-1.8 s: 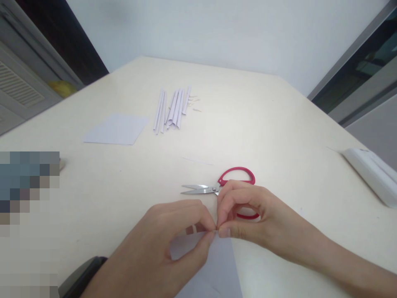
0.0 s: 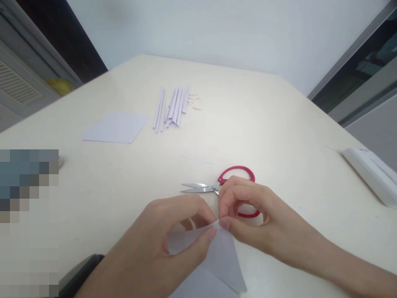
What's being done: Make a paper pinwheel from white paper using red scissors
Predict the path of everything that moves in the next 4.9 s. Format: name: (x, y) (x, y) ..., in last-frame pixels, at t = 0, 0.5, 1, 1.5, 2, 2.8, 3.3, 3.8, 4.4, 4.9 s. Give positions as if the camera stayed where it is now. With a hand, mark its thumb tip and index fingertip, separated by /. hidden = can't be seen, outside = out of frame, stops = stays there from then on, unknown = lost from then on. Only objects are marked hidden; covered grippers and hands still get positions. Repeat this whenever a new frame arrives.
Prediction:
white paper square with diagonal cuts: (206, 265) (196, 277) (196, 280) (198, 282) (198, 281) (207, 283) (209, 282) (207, 279) (194, 269) (193, 268)
left hand: (208, 227)/(213, 243) (218, 235)/(213, 251) (216, 239)/(218, 251) (212, 241)/(214, 245) (214, 234)/(216, 245) (208, 232)/(219, 256) (212, 233)/(220, 253) (213, 230)/(216, 250) (210, 233)/(218, 248) (209, 225)/(219, 232)
right hand: (225, 222)/(227, 226) (229, 232)/(227, 239) (226, 233)/(218, 253) (225, 230)/(219, 242) (228, 229)/(223, 245) (225, 237)/(225, 235) (229, 236)/(226, 242) (228, 233)/(230, 243) (222, 233)/(230, 239) (223, 230)/(225, 233)

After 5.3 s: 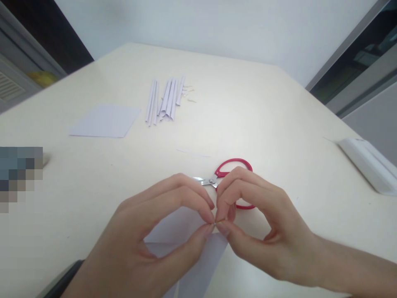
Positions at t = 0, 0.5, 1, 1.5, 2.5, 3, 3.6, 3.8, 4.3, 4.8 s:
red-handled scissors: (218, 181) (219, 182) (243, 169) (225, 198) (222, 204) (221, 206) (222, 207) (221, 207) (223, 207) (225, 207)
white paper square with diagonal cuts: (189, 257) (176, 256) (169, 249) (172, 238) (180, 242) (183, 241) (191, 238) stops
left hand: (204, 222)/(216, 228) (194, 206)/(202, 215) (195, 191)/(187, 206) (202, 186)/(196, 195) (198, 202)/(194, 211) (204, 206)/(197, 205) (199, 208)/(201, 206) (199, 211)/(198, 208) (198, 210)/(196, 213) (199, 203)/(202, 211)
right hand: (224, 229)/(223, 231) (235, 183)/(225, 174) (243, 181)/(241, 176) (221, 224)/(226, 202) (230, 236)/(224, 207) (230, 229)/(222, 203) (234, 230)/(226, 206) (234, 228)/(224, 206) (230, 220)/(226, 203) (231, 212)/(230, 203)

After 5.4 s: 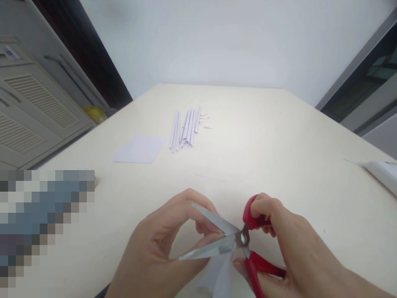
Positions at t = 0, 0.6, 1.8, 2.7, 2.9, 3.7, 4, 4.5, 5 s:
red-handled scissors: (246, 240) (248, 243) (250, 244) (251, 244) (250, 245) (257, 233) (250, 245) (250, 246) (244, 198)
left hand: (225, 235)/(222, 242) (220, 239)/(222, 247) (221, 233)/(222, 248) (224, 231)/(225, 246) (222, 231)/(222, 246) (221, 244)/(228, 252) (220, 241)/(225, 255) (224, 240)/(226, 252) (216, 218)/(215, 235)
right hand: (259, 247)/(251, 229) (256, 252)/(254, 237) (267, 255)/(254, 234) (261, 254)/(253, 236) (258, 251)/(256, 237) (255, 234)/(258, 223) (256, 254)/(254, 236) (253, 256)/(254, 238) (255, 205)/(249, 198)

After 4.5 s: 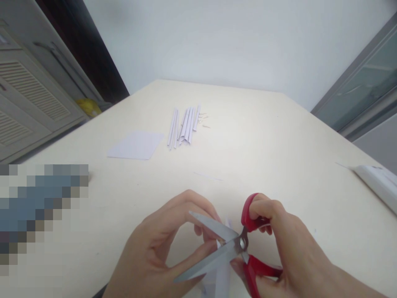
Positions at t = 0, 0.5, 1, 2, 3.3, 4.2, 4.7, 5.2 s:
red-handled scissors: (246, 243) (240, 197) (242, 205) (239, 206) stops
white paper square with diagonal cuts: (218, 275) (219, 265) (218, 271) (224, 248) (236, 279) (238, 288) (239, 287) (238, 292)
left hand: (222, 236)/(223, 248) (214, 215)/(213, 231) (222, 221)/(218, 221) (205, 194)/(209, 196) (226, 241)/(223, 264) (236, 245)/(230, 274) (238, 238)/(238, 270) (235, 244)/(233, 267)
right hand: (249, 253)/(250, 235) (251, 204)/(246, 197) (255, 212)/(246, 205) (248, 201)/(250, 208) (239, 240)/(236, 248) (256, 256)/(242, 261) (255, 235)/(241, 261) (249, 237)/(238, 242)

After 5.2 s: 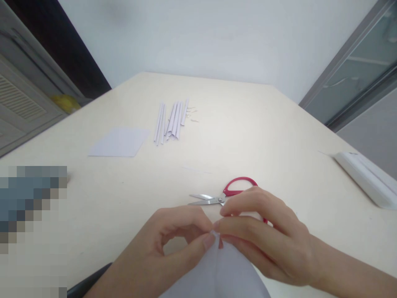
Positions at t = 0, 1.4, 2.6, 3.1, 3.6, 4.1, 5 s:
white paper square with diagonal cuts: (218, 274) (218, 271) (217, 278) (214, 282) (214, 280) (213, 280) (212, 284)
left hand: (218, 232)/(216, 253) (212, 232)/(209, 258) (205, 247)/(211, 253) (214, 241)/(211, 262) (210, 238)/(208, 258) (211, 243)/(205, 265) (218, 239)/(213, 261)
right hand: (228, 223)/(218, 229) (222, 226)/(224, 234) (229, 247)/(236, 259) (227, 250)/(240, 262) (224, 243)/(232, 260) (223, 254)/(229, 262) (221, 248)/(221, 247)

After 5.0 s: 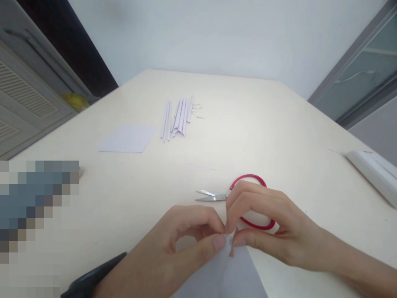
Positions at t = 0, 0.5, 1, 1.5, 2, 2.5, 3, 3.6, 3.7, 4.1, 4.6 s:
white paper square with diagonal cuts: (222, 276) (221, 271) (220, 271) (221, 271) (223, 273) (223, 266) (216, 262) (240, 267) (239, 266) (233, 265) (237, 266)
left hand: (227, 234)/(222, 254) (222, 233)/(218, 258) (218, 236)/(214, 257) (219, 234)/(216, 256) (218, 235)/(218, 255) (218, 229)/(216, 248) (224, 216)/(219, 247) (229, 236)/(231, 240) (230, 236)/(230, 240) (230, 240)/(231, 254) (229, 237)/(224, 249)
right hand: (230, 243)/(231, 241) (228, 231)/(235, 237) (226, 237)/(233, 239) (233, 242)/(235, 241) (233, 247)/(249, 252) (238, 239)/(243, 245) (237, 231)/(236, 233) (234, 237)/(233, 239) (233, 239)/(233, 240) (231, 250)/(235, 239) (231, 246)/(232, 229)

